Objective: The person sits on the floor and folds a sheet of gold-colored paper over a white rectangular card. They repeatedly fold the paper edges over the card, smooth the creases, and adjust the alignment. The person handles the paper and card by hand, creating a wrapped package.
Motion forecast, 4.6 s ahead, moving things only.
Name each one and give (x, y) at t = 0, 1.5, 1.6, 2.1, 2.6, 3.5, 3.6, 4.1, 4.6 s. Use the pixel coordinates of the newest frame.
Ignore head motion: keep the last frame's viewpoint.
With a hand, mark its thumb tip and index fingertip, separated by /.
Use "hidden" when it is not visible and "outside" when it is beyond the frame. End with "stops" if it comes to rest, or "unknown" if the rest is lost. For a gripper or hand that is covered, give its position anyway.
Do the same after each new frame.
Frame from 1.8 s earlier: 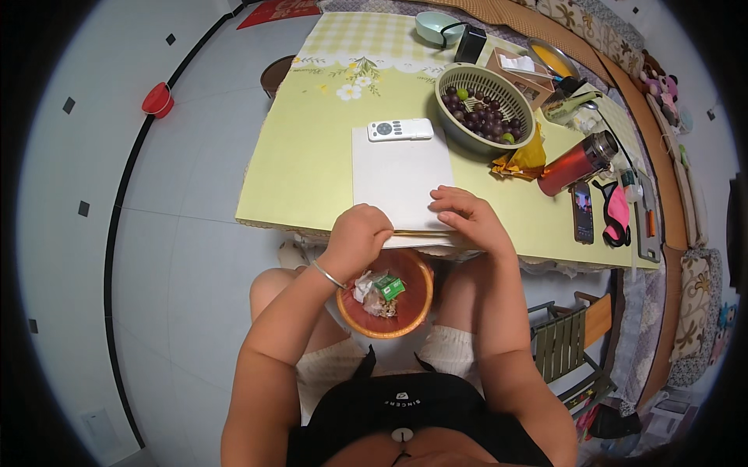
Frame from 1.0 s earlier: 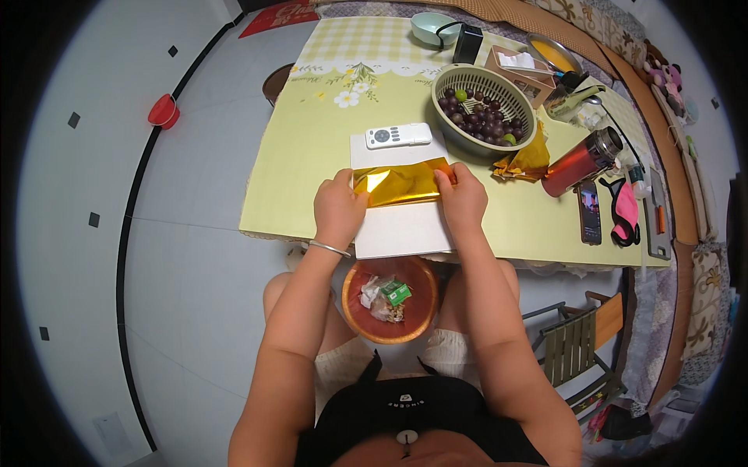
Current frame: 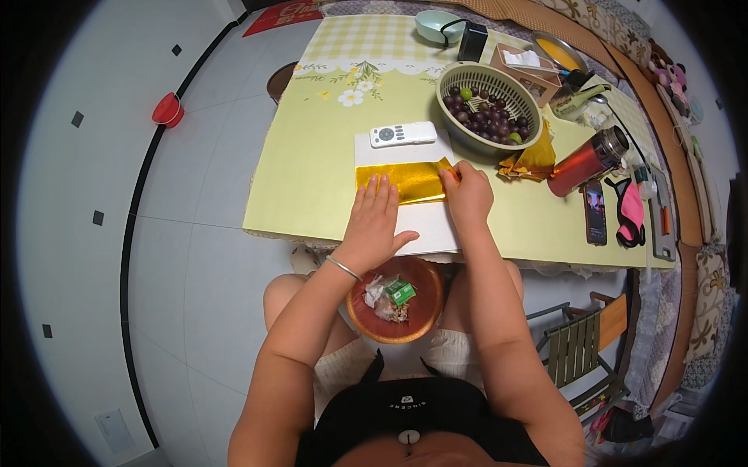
gold foil paper sheet with white back: (404, 182) (404, 183) (403, 183) (405, 184) (408, 183) (411, 197) stops
left hand: (414, 233)/(395, 186) (359, 179)/(358, 161) (356, 177)/(355, 163) (354, 168)/(353, 166) (357, 175)/(359, 172) (365, 196)/(353, 202) (367, 197)/(353, 204) (371, 202)/(359, 205) (373, 201)/(376, 177)
right hand: (442, 173)/(455, 177) (452, 171)/(454, 156) (452, 171)/(456, 156) (453, 170)/(456, 156) (452, 169)/(450, 165) (457, 187)/(462, 197) stops

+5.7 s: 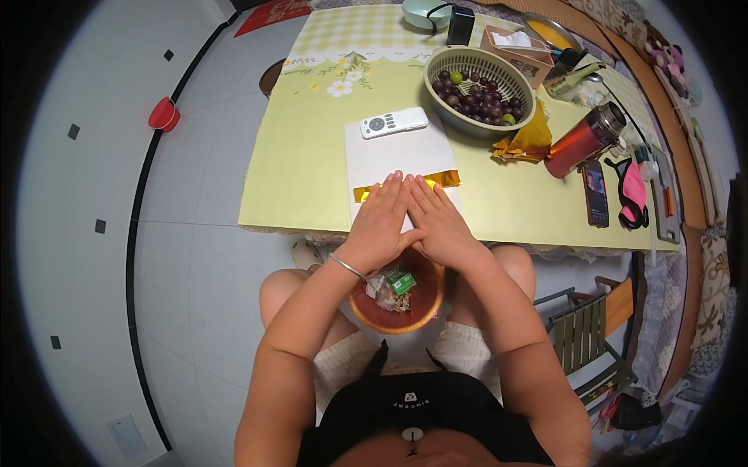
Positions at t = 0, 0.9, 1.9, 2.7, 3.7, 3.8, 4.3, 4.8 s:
gold foil paper sheet with white back: (407, 183) (402, 185) (409, 181) (382, 185) (402, 194) (400, 194) (406, 194) (407, 187)
left hand: (421, 232)/(407, 183) (372, 195)/(367, 192) (401, 184)/(403, 175) (340, 184)/(348, 178) (357, 231)/(362, 223) (360, 235)/(365, 229) (363, 208)/(358, 206) (417, 236)/(404, 187)
right hand: (405, 234)/(408, 185) (433, 192)/(431, 174) (420, 177)/(417, 165) (432, 183)/(423, 153) (453, 222)/(437, 213) (450, 220)/(437, 211) (445, 181)/(446, 179) (436, 173)/(446, 173)

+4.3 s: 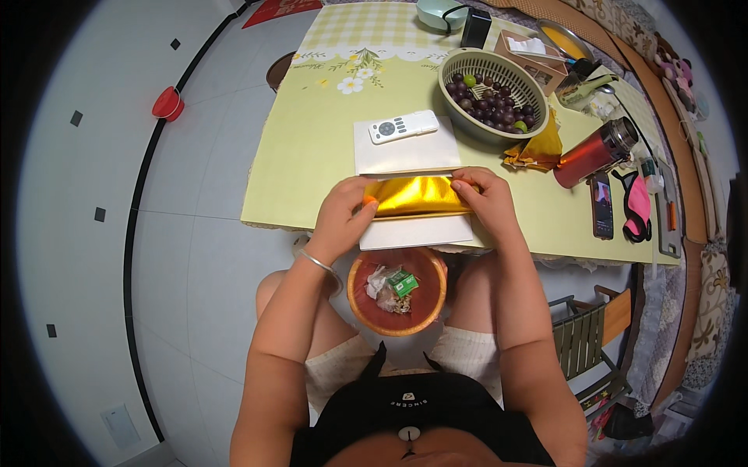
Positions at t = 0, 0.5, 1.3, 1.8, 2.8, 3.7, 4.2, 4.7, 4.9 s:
gold foil paper sheet with white back: (415, 196) (417, 189) (414, 188) (412, 188) (405, 204) (408, 203) (408, 207) (404, 210) (402, 209)
left hand: (371, 208)/(366, 206) (424, 240)/(414, 189) (431, 255)/(424, 195) (424, 257)/(408, 193) (425, 243)/(419, 237) (420, 226)/(409, 232) (403, 239)/(397, 227) (357, 228)/(372, 213) (358, 229)/(367, 217)
right hand: (455, 186)/(456, 184) (446, 177)/(456, 177) (445, 179)/(452, 155) (418, 224)/(443, 174) (451, 234)/(457, 225) (419, 259)/(427, 213) (420, 270)/(405, 229) (419, 262)/(404, 237) (420, 258)/(405, 237)

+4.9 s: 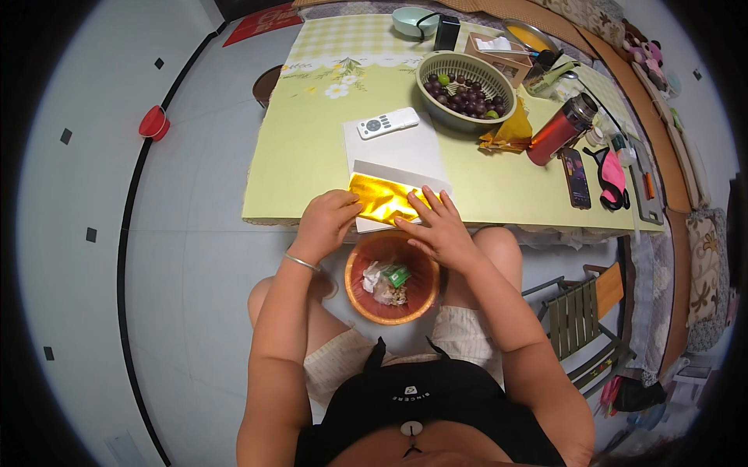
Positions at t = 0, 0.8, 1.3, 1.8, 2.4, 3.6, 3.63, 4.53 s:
gold foil paper sheet with white back: (392, 196) (391, 197) (391, 197) (392, 199) (389, 200) (406, 207) (406, 207) (400, 190)
left hand: (353, 217)/(361, 205) (353, 222)/(362, 215) (374, 221)/(376, 212) (370, 209)/(366, 199) (370, 201)/(360, 201) (384, 200)/(388, 184) (385, 203)/(390, 186) (402, 246)/(398, 187)
right hand: (412, 241)/(397, 220) (415, 225)/(411, 216) (394, 224)/(404, 213) (399, 218)/(409, 220) (404, 216)/(397, 193) (426, 191)/(407, 171) (428, 193)/(408, 174) (412, 198)/(407, 165)

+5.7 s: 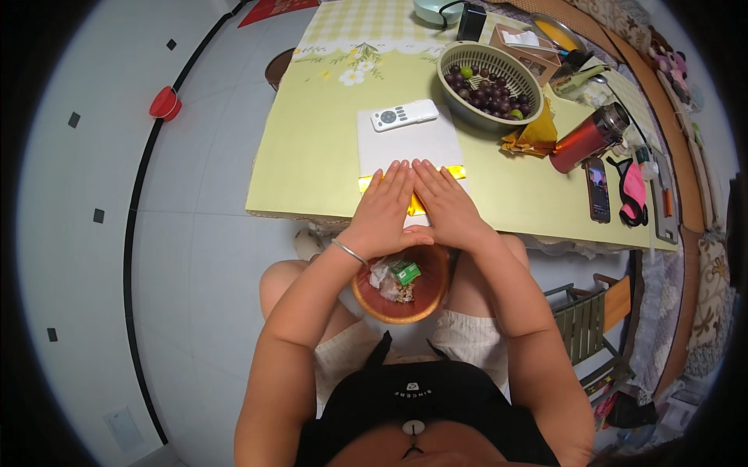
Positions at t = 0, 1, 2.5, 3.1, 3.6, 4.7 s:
gold foil paper sheet with white back: (413, 193) (420, 219) (419, 182) (541, 126) (546, 120) (541, 128)
left hand: (430, 240)/(409, 170) (377, 225)/(382, 201) (367, 186)/(368, 183) (377, 177)/(379, 167) (376, 182)/(379, 171) (400, 214)/(394, 192)
right hand: (406, 229)/(413, 169) (451, 227)/(447, 201) (459, 196)/(457, 199) (536, 154)/(531, 153) (538, 138)/(535, 142) (505, 139)/(502, 135)

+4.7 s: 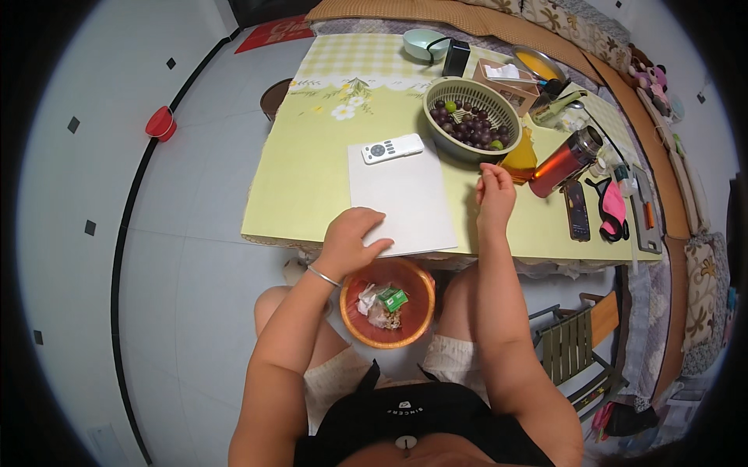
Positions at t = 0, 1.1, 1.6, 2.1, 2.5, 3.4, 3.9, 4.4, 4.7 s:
gold foil paper sheet with white back: (403, 201) (404, 210) (405, 213) (395, 184) (396, 190) (397, 187) (397, 190) (391, 194) (391, 194)
left hand: (388, 242)/(382, 221) (385, 225)/(382, 226) (381, 216)/(376, 204) (358, 200)/(348, 186) (357, 203)/(358, 192) (404, 252)/(397, 201) (364, 208)/(358, 194) (348, 181)/(349, 177) (352, 185)/(350, 177)
right hand: (486, 169)/(482, 165) (450, 233)/(445, 223) (445, 213)/(441, 210) (434, 180)/(443, 183) (433, 185)/(443, 177) (399, 223)/(404, 189) (435, 202)/(447, 179) (425, 186)/(429, 171) (425, 185)/(428, 170)

